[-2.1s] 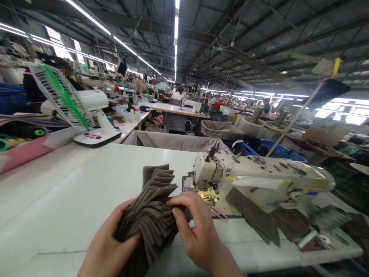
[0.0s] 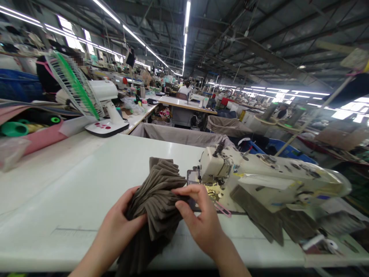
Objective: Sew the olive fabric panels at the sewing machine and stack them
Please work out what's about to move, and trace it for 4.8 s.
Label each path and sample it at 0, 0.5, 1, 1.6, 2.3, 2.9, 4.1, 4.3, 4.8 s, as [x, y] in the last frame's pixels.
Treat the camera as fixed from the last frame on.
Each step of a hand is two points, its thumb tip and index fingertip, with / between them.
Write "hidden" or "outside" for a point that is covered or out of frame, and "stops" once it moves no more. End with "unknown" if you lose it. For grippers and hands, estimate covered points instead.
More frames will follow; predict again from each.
thick stack of olive fabric panels: [153, 206] [153, 211] [156, 214] [154, 206] [154, 203] stops
left hand: [146, 210]/[145, 192] [150, 200]/[146, 190] [157, 205]/[152, 195] [151, 204]/[144, 190] [149, 207]/[143, 191] [148, 209]/[143, 191] stops
right hand: [178, 207]/[180, 195] [181, 207]/[181, 200] [177, 203]/[173, 198] [173, 219]/[169, 221] [175, 205]/[176, 200] [171, 217]/[165, 210] [176, 213]/[173, 211] [179, 207]/[177, 199] [186, 204]/[182, 196]

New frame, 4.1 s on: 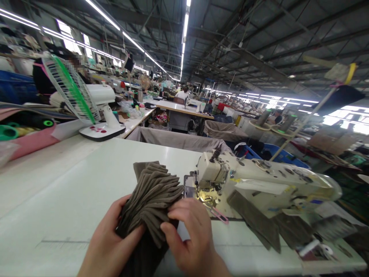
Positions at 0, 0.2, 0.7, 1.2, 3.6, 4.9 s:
thick stack of olive fabric panels: [150, 209] [150, 210] [150, 209] [150, 217] [141, 215] [157, 213]
left hand: [143, 216]/[137, 198] [144, 217]/[139, 199] [142, 219]/[136, 199] [146, 212]/[142, 198] [38, 203]/[31, 208] [154, 224]/[149, 208]
right hand: [172, 221]/[169, 218] [176, 214]/[174, 206] [183, 212]/[179, 202] [160, 232]/[171, 198] [167, 220]/[169, 208] [182, 217]/[179, 208]

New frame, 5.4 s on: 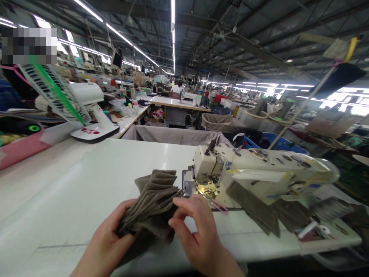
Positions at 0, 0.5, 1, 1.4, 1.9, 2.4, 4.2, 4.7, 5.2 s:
thick stack of olive fabric panels: [150, 210] [150, 210] [153, 214] [154, 216] [155, 218] [155, 223] [59, 235] outside outside
left hand: [136, 228]/[141, 208] [136, 229]/[141, 207] [139, 233]/[144, 210] [138, 236]/[142, 212] [131, 237]/[140, 213] [146, 228]/[151, 206] [17, 230]/[37, 215] unknown
right hand: [174, 220]/[174, 204] [170, 229]/[169, 227] [176, 217]/[171, 215] [172, 221]/[170, 217] [176, 223]/[176, 210] [167, 216]/[170, 200] unknown

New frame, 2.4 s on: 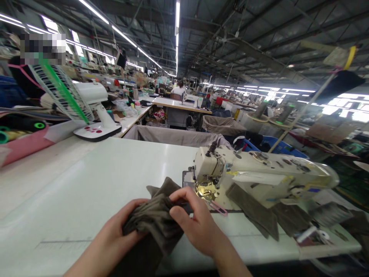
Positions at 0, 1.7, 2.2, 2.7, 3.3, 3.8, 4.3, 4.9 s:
thick stack of olive fabric panels: [156, 221] [65, 229] [8, 238] outside hidden hidden hidden hidden
thin stack of olive fabric panels: hidden [145, 222] [145, 222] [145, 222] [156, 219] [158, 233] [167, 238] [167, 207]
left hand: [146, 226]/[151, 205] [24, 222]/[42, 210] unknown

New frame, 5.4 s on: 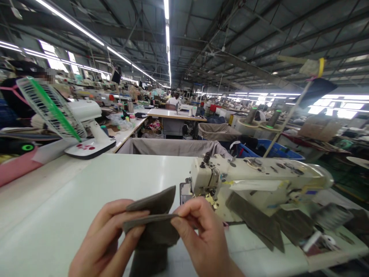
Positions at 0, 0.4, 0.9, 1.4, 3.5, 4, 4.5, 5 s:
thin stack of olive fabric panels: [152, 227] [158, 237] [163, 252] [151, 266] hidden hidden hidden hidden
olive fabric panel with label: [258, 219] [258, 219] [258, 219] [258, 219] [256, 203] [257, 236] [266, 218] [253, 216]
olive fabric panel: hidden hidden hidden hidden [263, 204] [275, 241] [289, 225] [258, 228]
left hand: [139, 226]/[145, 216] [144, 221]/[147, 219] [151, 254]/[143, 218] [148, 249]/[141, 225] unknown
right hand: [176, 219]/[179, 220] [173, 209]/[178, 207] [186, 228]/[195, 228] [167, 207]/[167, 207] [267, 215]/[260, 208] [271, 234]/[261, 226] [295, 231]/[285, 216] [265, 246]/[254, 230]

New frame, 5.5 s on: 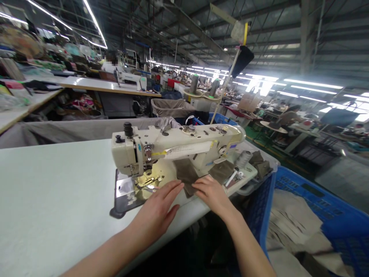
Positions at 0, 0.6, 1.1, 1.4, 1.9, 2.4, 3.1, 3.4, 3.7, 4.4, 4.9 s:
olive fabric panel with label: [187, 175] [196, 177] [125, 232] [119, 238] [118, 213] [118, 214] [122, 228] [122, 231] [123, 229] stops
left hand: [175, 203]/[186, 186] [167, 210]/[165, 182] [127, 206]/[129, 202] [111, 203]/[112, 201] [113, 182]/[109, 188] [110, 183]/[109, 190] [131, 186]/[129, 192] [131, 187]/[129, 192] [131, 184]/[127, 190] [132, 183]/[128, 190] [132, 181]/[128, 187]
right hand: [196, 189]/[190, 186] [212, 189]/[204, 179] [136, 234]/[141, 220] [135, 239]/[135, 236] [140, 239]/[147, 215] [152, 214]/[156, 215] [147, 244]/[138, 246] [145, 249]/[141, 255] [143, 247]/[143, 254] [143, 246]/[143, 254] [143, 242]/[143, 250]

